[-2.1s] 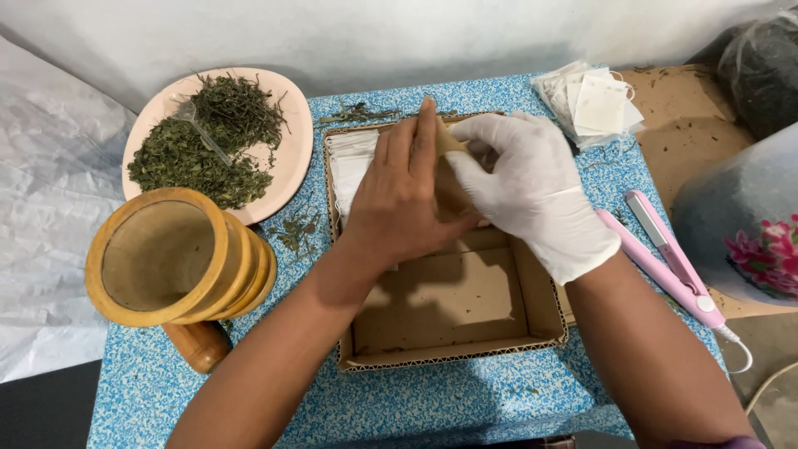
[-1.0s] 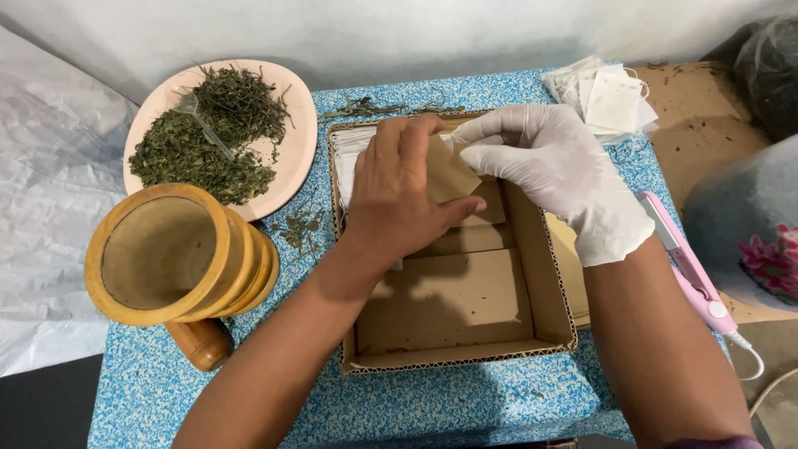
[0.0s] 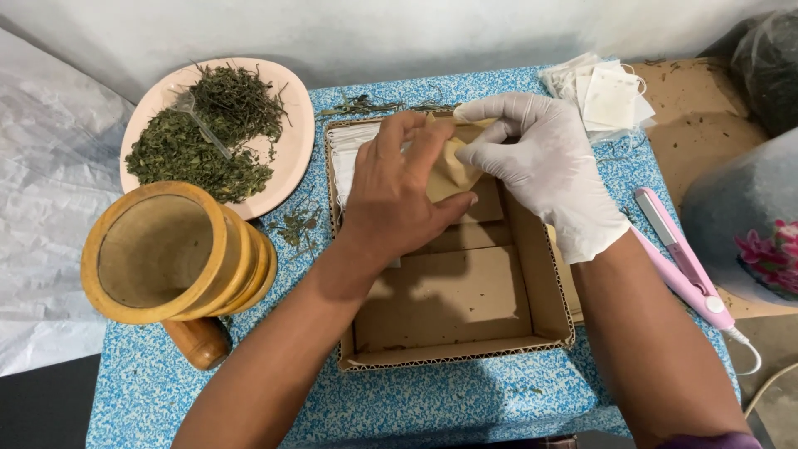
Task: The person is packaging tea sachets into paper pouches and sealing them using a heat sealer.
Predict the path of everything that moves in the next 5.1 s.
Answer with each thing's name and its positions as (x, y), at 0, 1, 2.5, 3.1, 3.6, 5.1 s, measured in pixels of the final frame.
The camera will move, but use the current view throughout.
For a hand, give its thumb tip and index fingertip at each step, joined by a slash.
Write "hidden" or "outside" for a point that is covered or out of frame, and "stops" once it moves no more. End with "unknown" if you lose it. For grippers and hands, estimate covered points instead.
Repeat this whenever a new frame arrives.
brown kraft paper pouch: (445, 162) (446, 171) (447, 147) (451, 145) (438, 138) (422, 139)
left hand: (473, 200)/(450, 129) (458, 191)/(438, 147) (486, 196)/(428, 103) (485, 204)/(429, 102) (474, 190)/(410, 99) (456, 193)/(402, 100)
right hand: (462, 149)/(458, 117) (457, 168)/(461, 69) (482, 137)/(508, 42) (480, 132)/(500, 53) (468, 139)/(499, 45) (449, 139)/(468, 68)

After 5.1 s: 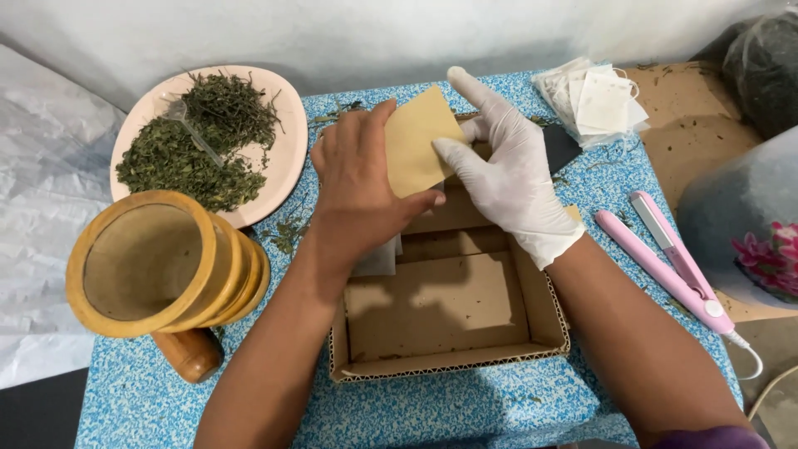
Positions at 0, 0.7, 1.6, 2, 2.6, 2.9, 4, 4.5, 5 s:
brown kraft paper pouch: (414, 143) (415, 146) (415, 153) (421, 162) (421, 153) (419, 148) (408, 151) stops
left hand: (449, 197)/(394, 104) (452, 202)/(401, 105) (452, 200)/(407, 112) (455, 208)/(421, 120) (452, 202)/(412, 106) (447, 199)/(408, 106) (443, 190)/(393, 96) (437, 185)/(396, 82) (437, 185)/(395, 89)
right hand: (441, 144)/(460, 72) (439, 144)/(455, 73) (433, 151)/(452, 61) (437, 156)/(450, 62) (441, 146)/(472, 44) (439, 154)/(472, 45) (437, 154)/(459, 56) (450, 142)/(470, 55) (447, 141)/(468, 58)

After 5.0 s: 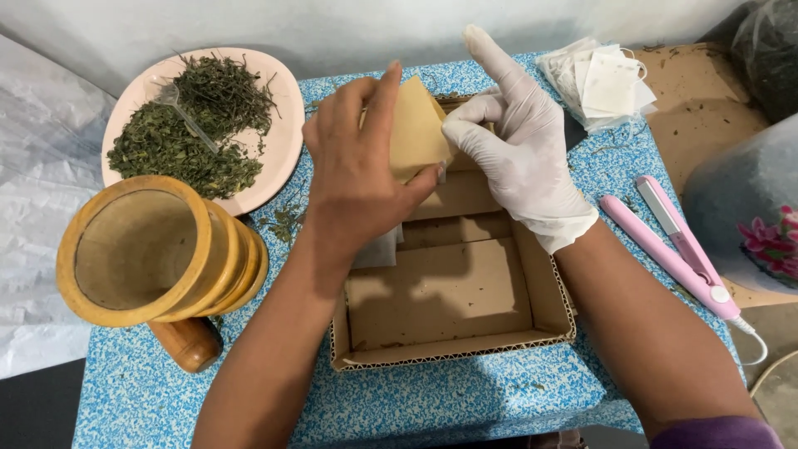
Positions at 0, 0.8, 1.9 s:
brown kraft paper pouch: (405, 132) (401, 143) (395, 148)
left hand: (438, 171)/(395, 70) (431, 185)/(404, 74) (430, 190)/(408, 88)
right hand: (450, 125)/(472, 36) (446, 124)/(478, 22) (446, 152)/(460, 30)

